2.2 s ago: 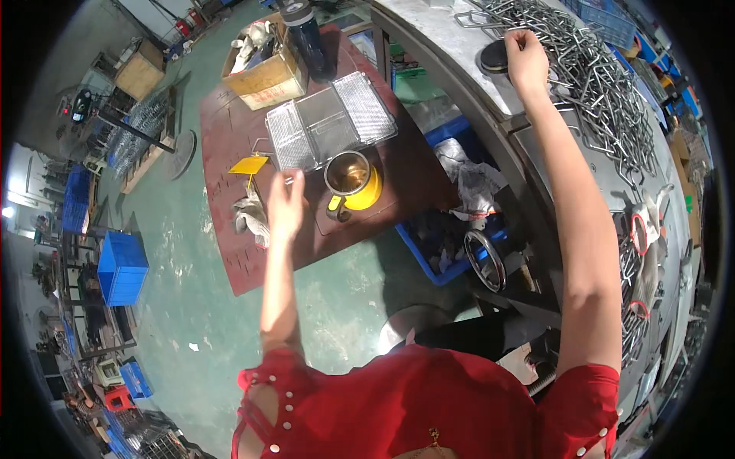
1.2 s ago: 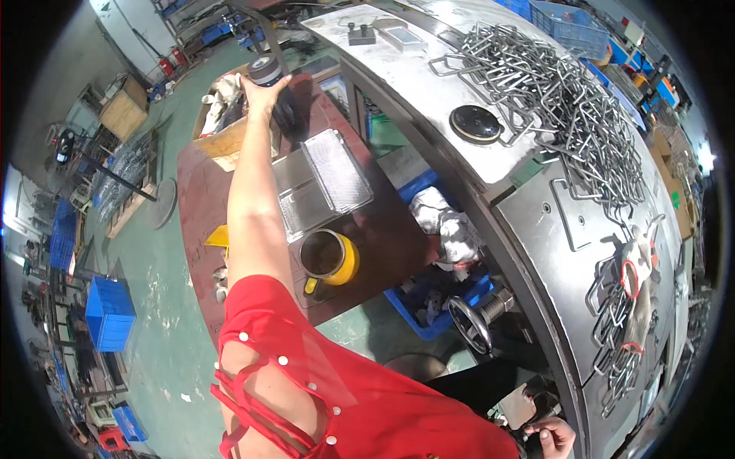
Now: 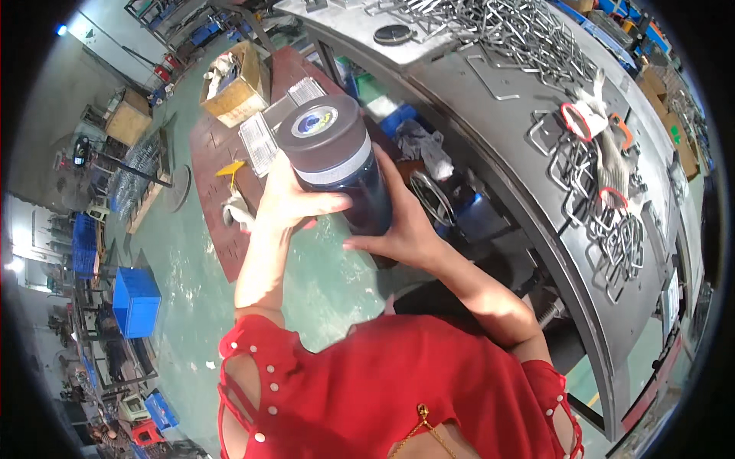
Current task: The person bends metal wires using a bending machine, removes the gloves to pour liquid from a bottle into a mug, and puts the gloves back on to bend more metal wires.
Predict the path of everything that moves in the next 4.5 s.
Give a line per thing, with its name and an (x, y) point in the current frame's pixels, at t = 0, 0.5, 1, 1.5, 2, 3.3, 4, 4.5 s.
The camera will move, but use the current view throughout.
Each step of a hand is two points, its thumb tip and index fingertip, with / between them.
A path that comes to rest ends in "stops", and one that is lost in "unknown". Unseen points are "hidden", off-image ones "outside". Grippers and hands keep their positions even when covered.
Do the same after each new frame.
dark blue water bottle: (358, 189) (421, 236) (461, 226) (405, 197) (363, 229) (371, 230) (373, 235) (374, 236)
grey bottle cap with blue inside: (324, 135) (429, 163) (576, 183) (562, 223) (331, 209) (323, 177) (316, 177) (327, 181)
left hand: (343, 203)/(328, 117) (251, 200)/(296, 44) (292, 150)/outside (369, 207)/(352, 55) (356, 244)/(302, 157) (348, 237)/(323, 150) (367, 233)/(299, 165) (367, 242)/(313, 161)
right hand: (344, 249)/(371, 148) (335, 249)/(364, 118) (369, 255)/(383, 116) (366, 245)/(382, 150) (352, 264)/(358, 195) (356, 249)/(362, 190) (364, 248)/(368, 198) (362, 251)/(367, 195)

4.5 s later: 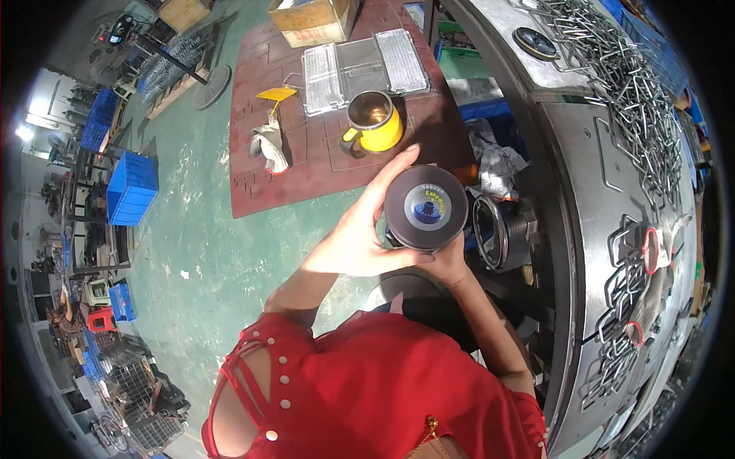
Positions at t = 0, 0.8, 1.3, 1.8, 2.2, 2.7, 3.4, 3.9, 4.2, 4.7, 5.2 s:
dark blue water bottle: (416, 243) (427, 248) (428, 224) (434, 228) (439, 231) (415, 252) (409, 257) (410, 255) (411, 255) (398, 252) (405, 251)
grey bottle cap with blue inside: (426, 208) (429, 210) (291, 139) (295, 141) (300, 152) stops
yellow steel-lined mug: (374, 120) (374, 120) (374, 120) (374, 120) (375, 125) (368, 218) (365, 229) (372, 228) (375, 227) (367, 223) (369, 224)
left hand: (417, 265)/(399, 149) (434, 264)/(397, 138) (312, 159)/(279, 120) (315, 176)/(311, 130) (343, 131)/(353, 148) (344, 224)/(347, 239) (351, 240)/(350, 254) (355, 240)/(353, 255) (354, 239)/(357, 249) (344, 232)/(349, 242) (347, 230)/(350, 244)

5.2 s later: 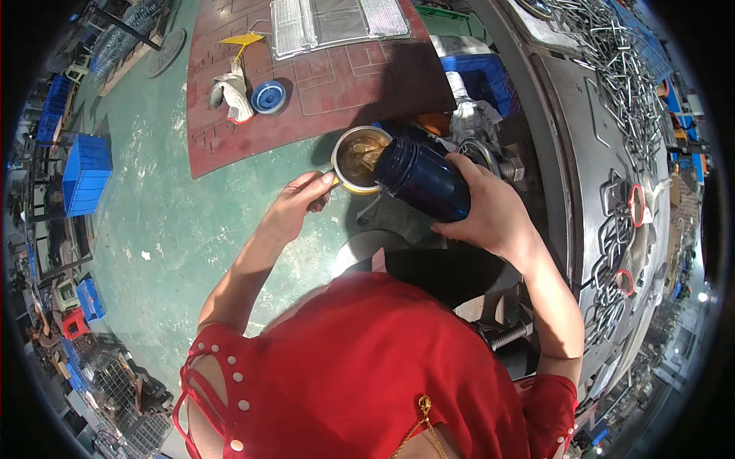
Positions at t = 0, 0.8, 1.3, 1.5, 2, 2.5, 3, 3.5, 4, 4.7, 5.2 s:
dark blue water bottle: (425, 180) (430, 182) (432, 184) (434, 185) (442, 151) (399, 40) stops
yellow steel-lined mug: (362, 161) (365, 163) (369, 163) (369, 162) (357, 141) (320, 144) (336, 139) (461, 139) (609, 275) (604, 308) (602, 343)
left hand: (326, 176)/(329, 192) (330, 177)/(331, 195) (333, 177)/(333, 192) (332, 174)/(335, 189) (316, 154)/(322, 169) (282, 163)/(289, 177) (287, 157)/(294, 171) (388, 178)/(376, 165) (595, 323)/(577, 278) (588, 330)/(589, 300) (570, 372)/(588, 323)
right hand: (444, 228)/(451, 159) (450, 230)/(456, 162) (451, 232)/(459, 165) (449, 231)/(460, 161) (411, 197)/(445, 135) (363, 69)/(409, 36) (385, 71)/(437, 32) (463, 257)/(480, 215) (480, 340)/(490, 324) (470, 344)/(484, 327) (471, 346)/(484, 327)

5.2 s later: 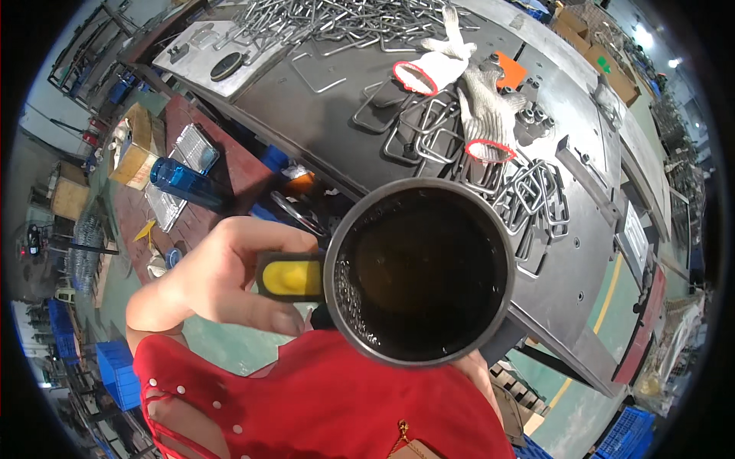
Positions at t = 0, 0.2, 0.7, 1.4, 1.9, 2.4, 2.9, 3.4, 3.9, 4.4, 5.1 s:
yellow steel-lined mug: (419, 272) (429, 307) (439, 332) (441, 339) (448, 334) (447, 325) (446, 321) (444, 322) (444, 327) (437, 328) (433, 330)
left hand: (293, 348)/(322, 277) (298, 371)/(293, 309) (292, 406)/(305, 355) (255, 433)/(288, 372) (260, 436)/(281, 385) (326, 403)/(323, 357) (270, 405)/(245, 378) (236, 419)/(217, 406) (226, 424)/(210, 416) (229, 412)/(195, 414) (265, 446)/(202, 432)
right hand: (423, 345)/(423, 319) (425, 350)/(422, 324) (434, 329)/(419, 324) (425, 338)/(422, 323) (425, 341)/(423, 320) (424, 342)/(420, 320) (426, 343)/(423, 322) (424, 346)/(420, 318) (431, 322)/(432, 320) (425, 342)/(420, 316) (434, 327)/(431, 316)

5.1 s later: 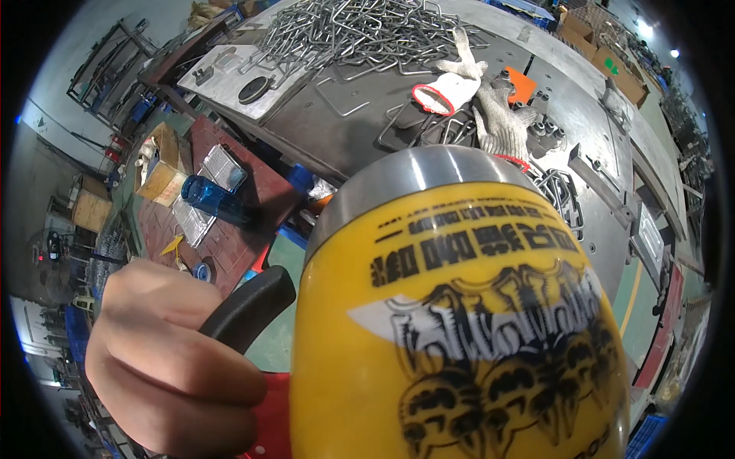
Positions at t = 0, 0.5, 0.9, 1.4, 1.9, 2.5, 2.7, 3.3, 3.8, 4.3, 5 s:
dark blue water bottle: (215, 201) (215, 201) (215, 201) (215, 201) (215, 201) (215, 201) (215, 201) (218, 194) (213, 205) (208, 218) (224, 251)
yellow steel-lined mug: (457, 312) (445, 304) (439, 303) (425, 316) (308, 280) (223, 250) (222, 244) (218, 244) (218, 252) (219, 262) (214, 290)
left hand: (304, 423)/(244, 411) (240, 403)/(198, 403) (223, 411)/(194, 406) (231, 425)/(220, 405) (255, 329)/(265, 301) (210, 271)/(222, 279) (207, 263)/(219, 273) (207, 262)/(222, 272) (205, 258)/(216, 268) (212, 286)/(221, 295) (203, 308)/(214, 320)
right hand: (458, 338)/(455, 329) (449, 348)/(445, 328) (451, 352)/(446, 331) (452, 351)/(446, 332) (453, 352)/(451, 331) (311, 288)/(293, 252) (292, 269)/(266, 237) (220, 215)/(220, 182) (219, 201)/(217, 180) (234, 242)/(214, 200) (246, 252)/(214, 222)

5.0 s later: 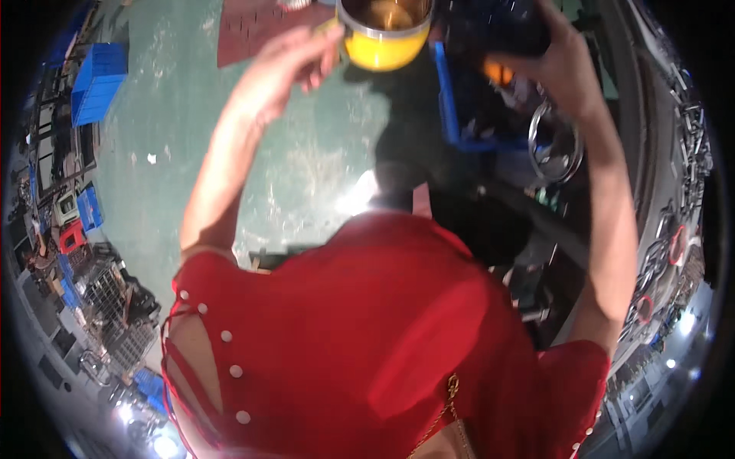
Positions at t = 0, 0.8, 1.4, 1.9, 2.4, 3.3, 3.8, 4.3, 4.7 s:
dark blue water bottle: (494, 25) (521, 27) (518, 32) (527, 35) (534, 38) outside outside stops
yellow steel-lined mug: (385, 29) (384, 27) (370, 38) (379, 39) (384, 38) (392, 16) outside stops
left hand: (333, 33)/(325, 62) (338, 48)/(331, 70) (319, 52)/(315, 76) (328, 54)/(324, 76) (334, 52)/(329, 74) (335, 29)/(332, 56) (364, 5)/(361, 24) outside/(349, 7) (319, 12)/outside
right hand: (499, 56)/outside (503, 52)/outside (487, 46)/outside (498, 42)/outside (500, 46)/outside (485, 24)/outside outside outside (449, 213)/(451, 163)

